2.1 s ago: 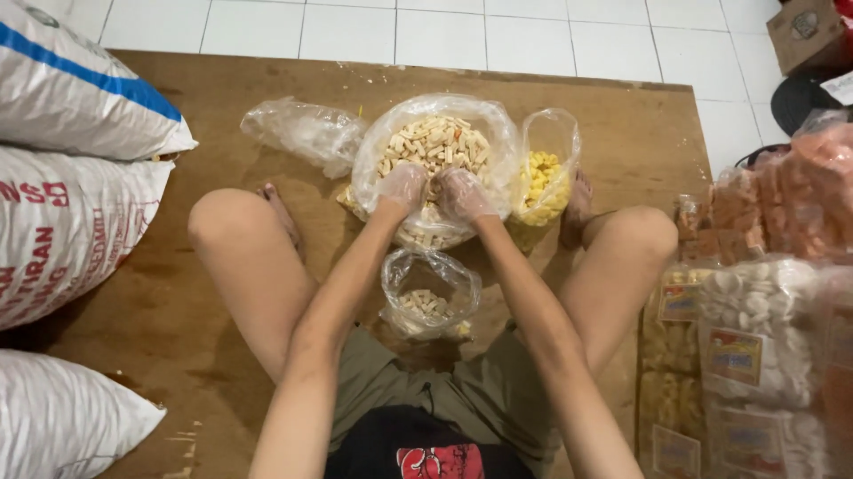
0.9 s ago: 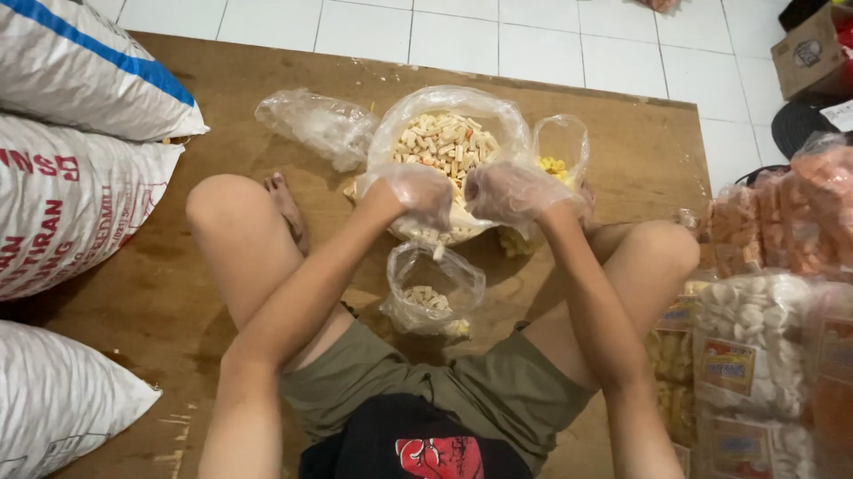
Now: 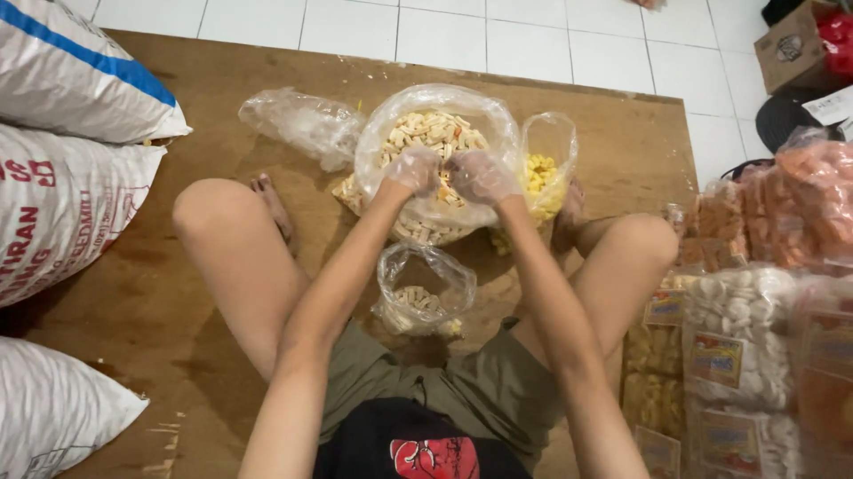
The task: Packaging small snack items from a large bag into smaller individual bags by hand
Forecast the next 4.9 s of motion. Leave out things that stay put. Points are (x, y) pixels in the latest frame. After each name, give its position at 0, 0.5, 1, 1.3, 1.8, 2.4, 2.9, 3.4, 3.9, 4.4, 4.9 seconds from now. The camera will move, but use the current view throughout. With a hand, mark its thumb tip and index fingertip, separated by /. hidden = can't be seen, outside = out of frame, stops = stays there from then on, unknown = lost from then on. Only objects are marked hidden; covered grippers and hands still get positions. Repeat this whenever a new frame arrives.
handful of pale snack sticks: hidden hidden hidden hidden (439, 139) (418, 271) hidden hidden hidden hidden hidden
left hand: (437, 185)/(434, 180) (420, 183)/(416, 180) (425, 183)/(422, 183) (429, 179)/(425, 181) (440, 153)/(435, 148) (430, 238)/(427, 231) (426, 181)/(419, 172) (431, 137)/(425, 143) (427, 143)/(416, 136) (431, 162)/(425, 156) (436, 173)/(430, 163)
right hand: (451, 182)/(447, 178) (450, 196)/(445, 184) (442, 193)/(445, 180) (436, 187)/(439, 184) (450, 175)/(456, 167) (457, 254)/(463, 242) (441, 232)/(441, 227) (440, 157)/(449, 129) (419, 150)/(428, 140) (439, 156)/(434, 154) (442, 171)/(449, 179)

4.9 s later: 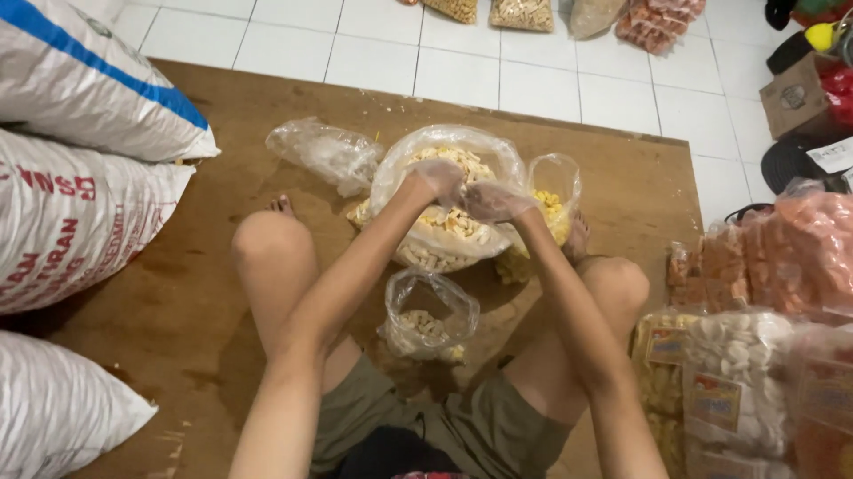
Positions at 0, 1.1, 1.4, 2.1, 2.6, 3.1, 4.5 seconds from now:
handful of pale snack sticks: (460, 197) (437, 279) hidden hidden hidden hidden hidden
left hand: (454, 207)/(448, 197) (439, 267)/(439, 259) (454, 267)/(449, 258) (462, 218)/(457, 217) (460, 200)/(457, 190) (456, 226)/(455, 224) (446, 202)/(445, 203)
right hand: (462, 210)/(468, 216) (454, 318)/(448, 308) (463, 245)/(459, 242) (455, 207)/(455, 203) (467, 187)/(465, 185) (466, 214)/(467, 214) (456, 204)/(456, 208)

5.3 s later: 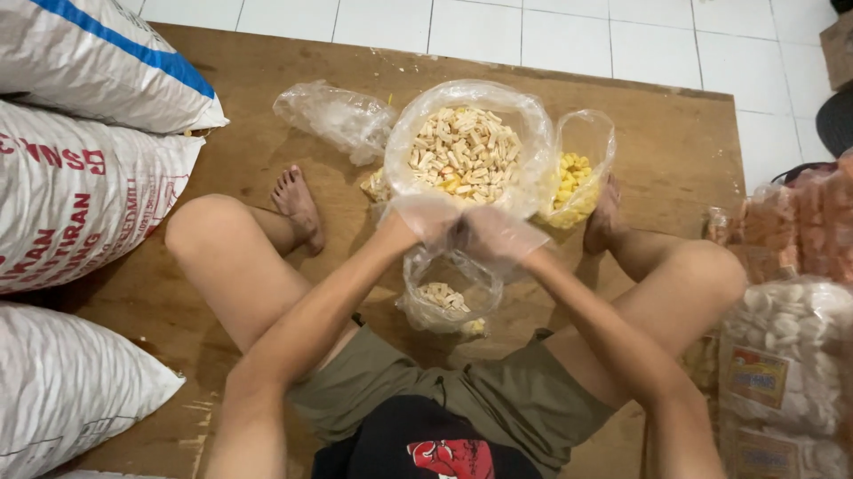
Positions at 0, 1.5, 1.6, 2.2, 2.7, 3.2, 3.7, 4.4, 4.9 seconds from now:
handful of pale snack sticks: hidden hidden hidden (465, 181) (447, 261) hidden hidden hidden hidden
left hand: (455, 234)/(443, 231) (458, 176)/(455, 181) (458, 171)/(457, 176) (454, 197)/(470, 195) (467, 244)/(475, 242) (452, 201)/(446, 199) (447, 172)/(444, 168) (470, 162)/(471, 162) (461, 161)/(464, 153)
right hand: (468, 254)/(464, 254) (479, 179)/(476, 178) (478, 172)/(477, 168) (483, 195)/(483, 192) (490, 255)/(490, 254) (479, 225)/(474, 222) (487, 173)/(491, 161) (466, 167)/(463, 160) (475, 168)/(468, 166)

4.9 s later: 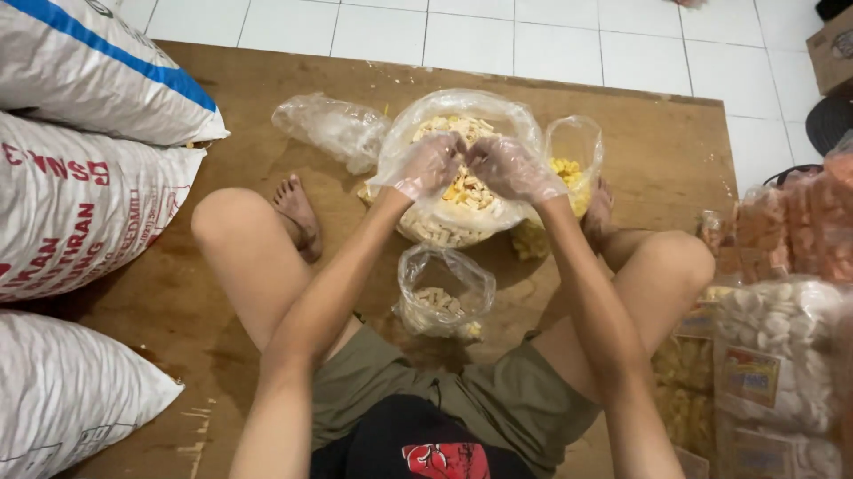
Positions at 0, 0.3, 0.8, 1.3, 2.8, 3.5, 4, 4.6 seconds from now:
handful of pale snack sticks: (465, 150) (466, 228) hidden hidden hidden hidden hidden hidden
left hand: (458, 165)/(461, 157) (446, 221)/(441, 219) (434, 226)/(419, 224) (437, 188)/(434, 190) (454, 212)/(448, 214) (446, 230)/(442, 234) (446, 189)/(443, 194) (465, 180)/(466, 186)
right hand: (472, 170)/(465, 168) (486, 239)/(478, 241) (470, 275)/(466, 267) (491, 200)/(497, 197) (474, 217)/(467, 218) (474, 281)/(478, 271) (486, 208)/(486, 204) (480, 189)/(481, 187)

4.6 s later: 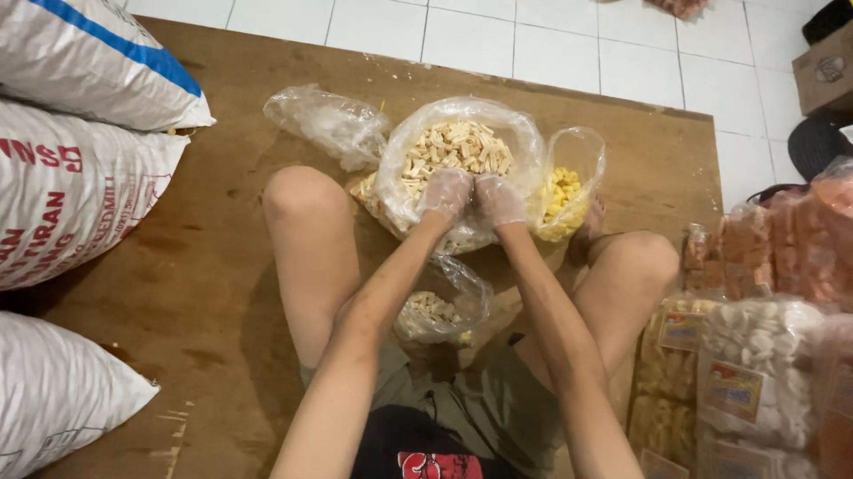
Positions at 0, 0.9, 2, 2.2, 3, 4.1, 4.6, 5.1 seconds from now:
left hand: (462, 186)/(463, 191) (473, 192)/(466, 191) (446, 197)/(451, 205) (441, 178)/(436, 182) (419, 169)/(419, 172) (442, 265)/(437, 254) (439, 233)/(441, 236) (441, 170)/(444, 165)
right hand: (477, 195)/(477, 193) (494, 198)/(484, 193) (469, 245)/(466, 235) (492, 197)/(487, 183) (487, 193)/(488, 197) (489, 215)/(478, 210) (472, 286)/(474, 285) (493, 193)/(489, 187)

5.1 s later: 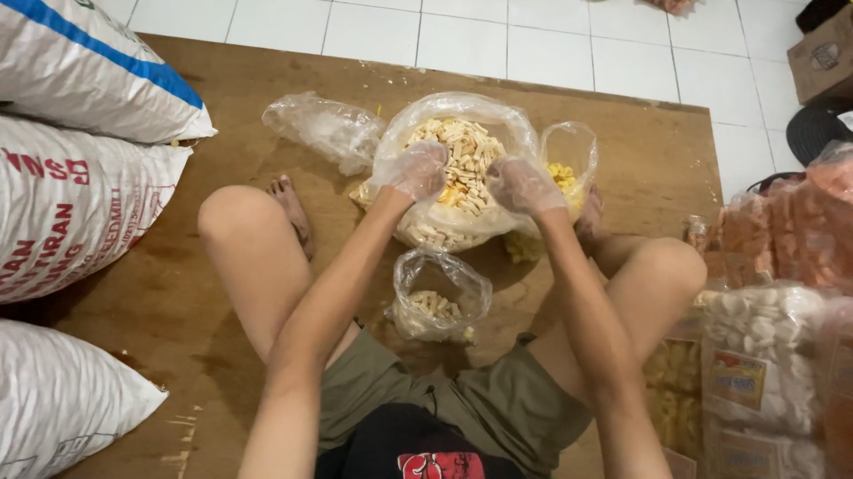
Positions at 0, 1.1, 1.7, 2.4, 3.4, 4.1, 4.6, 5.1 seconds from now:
handful of pale snack sticks: hidden hidden hidden hidden hidden hidden (486, 168) (472, 214)
left hand: (434, 172)/(438, 168) (425, 186)/(424, 189) (451, 169)/(459, 162) (458, 237)/(465, 237) (435, 195)/(433, 192) (440, 184)/(442, 191) (449, 191)/(447, 198) (465, 221)/(459, 227)
right hand: (485, 192)/(482, 188) (475, 205)/(475, 205) (479, 174)/(469, 166) (477, 210)/(478, 202) (484, 203)/(477, 196) (476, 198)/(480, 201) (488, 178)/(489, 167) (475, 226)/(470, 216)

